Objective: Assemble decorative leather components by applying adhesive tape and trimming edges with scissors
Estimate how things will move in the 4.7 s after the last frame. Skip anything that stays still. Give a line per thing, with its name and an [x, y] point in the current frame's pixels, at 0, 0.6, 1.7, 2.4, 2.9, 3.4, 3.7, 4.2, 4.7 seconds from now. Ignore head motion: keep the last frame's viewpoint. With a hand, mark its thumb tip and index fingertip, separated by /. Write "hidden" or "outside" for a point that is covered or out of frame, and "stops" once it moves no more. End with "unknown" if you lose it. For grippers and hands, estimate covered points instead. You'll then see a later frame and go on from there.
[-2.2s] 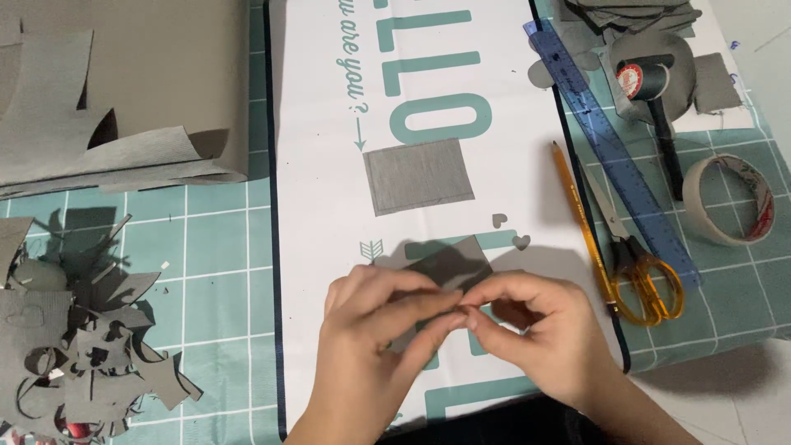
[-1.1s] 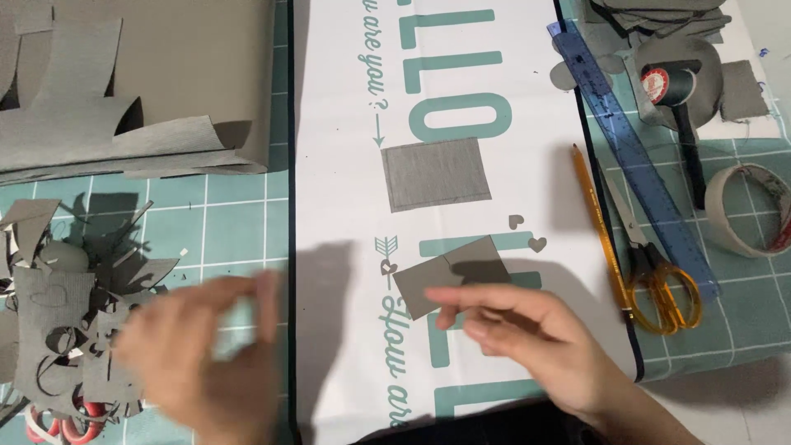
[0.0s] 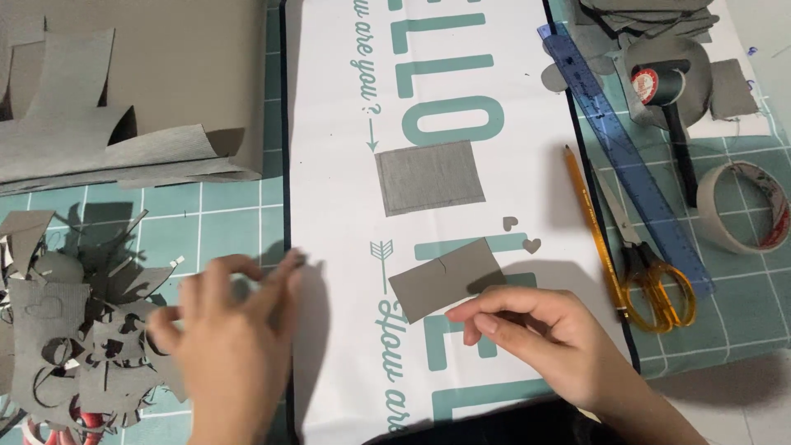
small gray leather heart: [300, 258] [381, 307] [459, 310] [461, 310] [414, 277] [376, 250] stops
left hand: [298, 280]/[285, 255] [373, 318]/[369, 306] [453, 319]/[456, 319] [456, 322]/[456, 322] [388, 278]/[392, 273] [455, 354]/[451, 310] [446, 361]/[444, 349] [199, 299]/[165, 257] [430, 301]/[426, 288]
right hand: [481, 323]/[452, 318] [462, 331]/[444, 315] [467, 307]/[474, 310] [472, 308]/[475, 308] [502, 297]/[503, 289] [459, 341]/[455, 336] [450, 349]/[449, 350] [477, 315]/[461, 302] [442, 272]/[445, 263]

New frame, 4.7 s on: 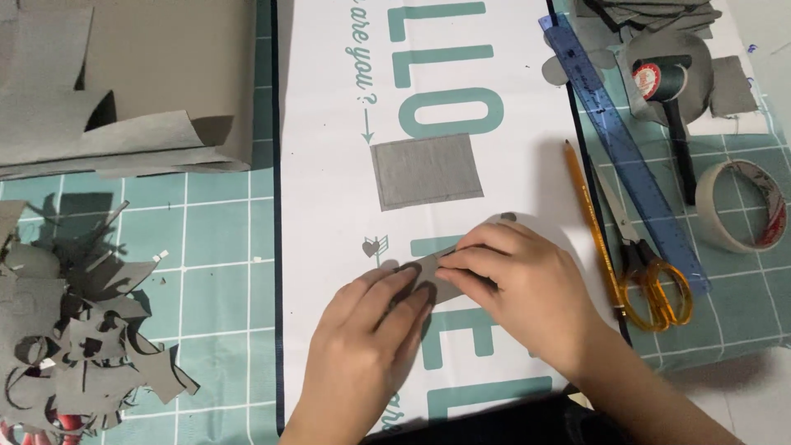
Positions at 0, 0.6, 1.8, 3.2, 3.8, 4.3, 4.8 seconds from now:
small gray leather heart: [508, 216] [508, 216] [508, 216] [492, 232] [450, 264] [444, 273] [440, 274]
narrow gray leather rectangle: [438, 277] [438, 277] [450, 268] [452, 266] [439, 270] stops
left hand: [428, 302]/[424, 287] [423, 298]/[420, 289] [434, 282]/[431, 285] [433, 286]/[423, 263] [429, 278]/[425, 264] [436, 274]/[433, 274] [437, 284]/[430, 283]
right hand: [440, 271]/[443, 262] [439, 260]/[443, 256] [530, 209]/[529, 202] [499, 240]/[499, 235] [460, 273]/[455, 266] [456, 278]/[452, 279] [459, 283]/[443, 265]

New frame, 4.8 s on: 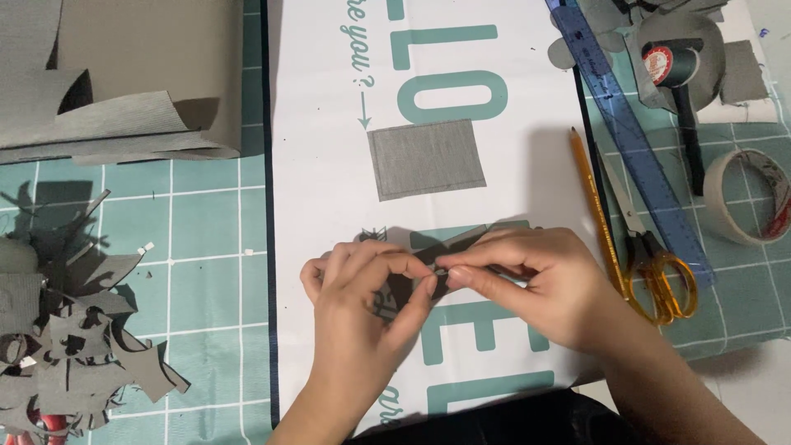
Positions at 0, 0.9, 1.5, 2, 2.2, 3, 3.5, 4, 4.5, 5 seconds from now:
left hand: [436, 280]/[428, 279] [426, 276]/[421, 259] [427, 274]/[423, 267] [429, 274]/[422, 272] [430, 273]/[423, 272] [431, 272]/[424, 271] [432, 270]/[425, 271] [432, 272]/[425, 271] [424, 278]/[426, 266] [428, 280]/[422, 257]
right hand: [459, 279]/[442, 261] [446, 266]/[462, 279] [449, 262]/[462, 276] [445, 262]/[468, 270] [443, 263]/[462, 269] [447, 260]/[466, 271] [442, 261]/[469, 259] [452, 250]/[444, 244] [440, 264]/[452, 259] [468, 271]/[471, 256]

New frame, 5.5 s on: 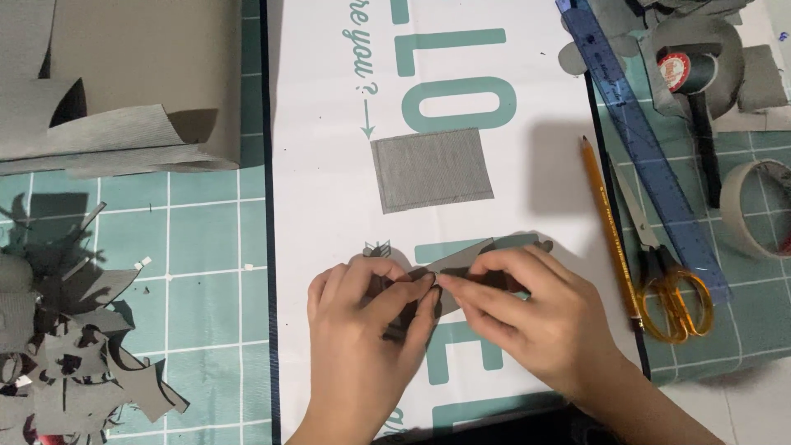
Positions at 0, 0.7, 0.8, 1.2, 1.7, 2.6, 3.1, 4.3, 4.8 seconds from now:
small gray leather heart: [438, 279] [443, 277] [444, 276] [449, 274] [455, 272] [460, 276] [454, 275] [456, 277] [452, 282]
left hand: [434, 290]/[430, 283] [435, 292]/[430, 280] [436, 290]/[429, 279] [437, 292]/[432, 276] [444, 292]/[433, 279] [457, 299]/[451, 299] [436, 298]/[432, 271] [447, 301]/[434, 280] [445, 297]/[437, 283]
right hand: [462, 285]/[443, 276] [454, 276]/[455, 276] [454, 276]/[459, 270] [466, 264]/[467, 264] [467, 277]/[463, 273] stops

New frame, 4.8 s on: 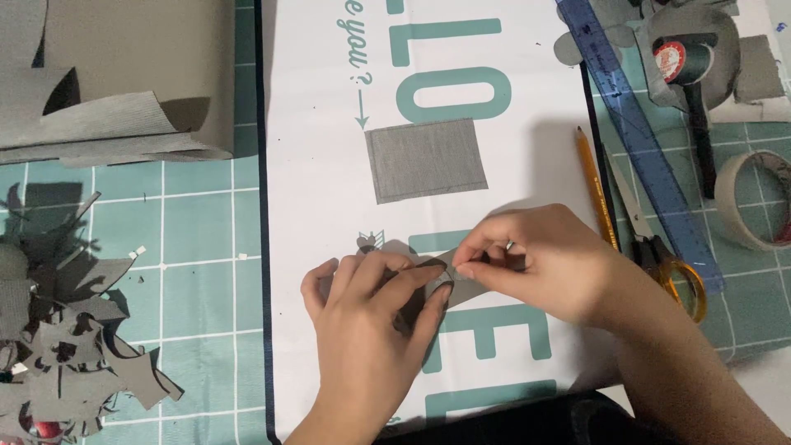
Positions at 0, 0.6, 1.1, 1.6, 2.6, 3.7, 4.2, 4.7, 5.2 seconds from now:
left hand: [444, 286]/[437, 273] [443, 284]/[438, 272] [442, 284]/[437, 273] [443, 284]/[438, 272] [443, 284]/[438, 275] [445, 285]/[440, 273] [453, 291]/[440, 264] [452, 304]/[428, 264] [441, 304]/[456, 276]
right hand: [466, 271]/[464, 269] [462, 268]/[457, 270] [458, 270]/[456, 271] [457, 273]/[459, 274] [460, 270]/[462, 272] [452, 274]/[459, 263] [466, 266]/[466, 260] [446, 287]/[480, 260] [561, 238]/[558, 232]

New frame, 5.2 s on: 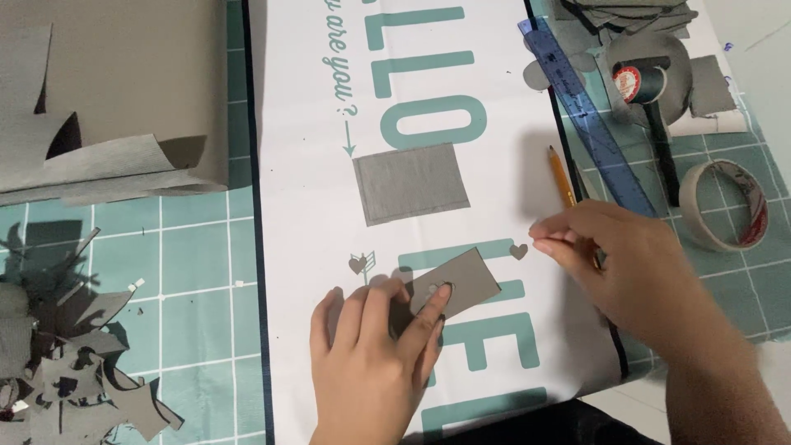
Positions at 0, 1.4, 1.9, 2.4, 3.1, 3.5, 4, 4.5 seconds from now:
small gray leather heart: [518, 251] [495, 292] [453, 340] [445, 327] [451, 298] stops
left hand: [434, 313]/[446, 285] [433, 316]/[431, 306] [446, 339]/[436, 348] [434, 333]/[432, 341] [423, 305]/[431, 290] [421, 306]/[431, 290] [423, 304]/[431, 289] [412, 312]/[440, 298]
right hand: [542, 245]/[539, 240] [504, 284]/[503, 293] [460, 335]/[472, 335] [458, 334]/[459, 324] [460, 302]/[470, 303] [460, 303]/[475, 308] [461, 303]/[475, 302] [461, 303]/[479, 302]

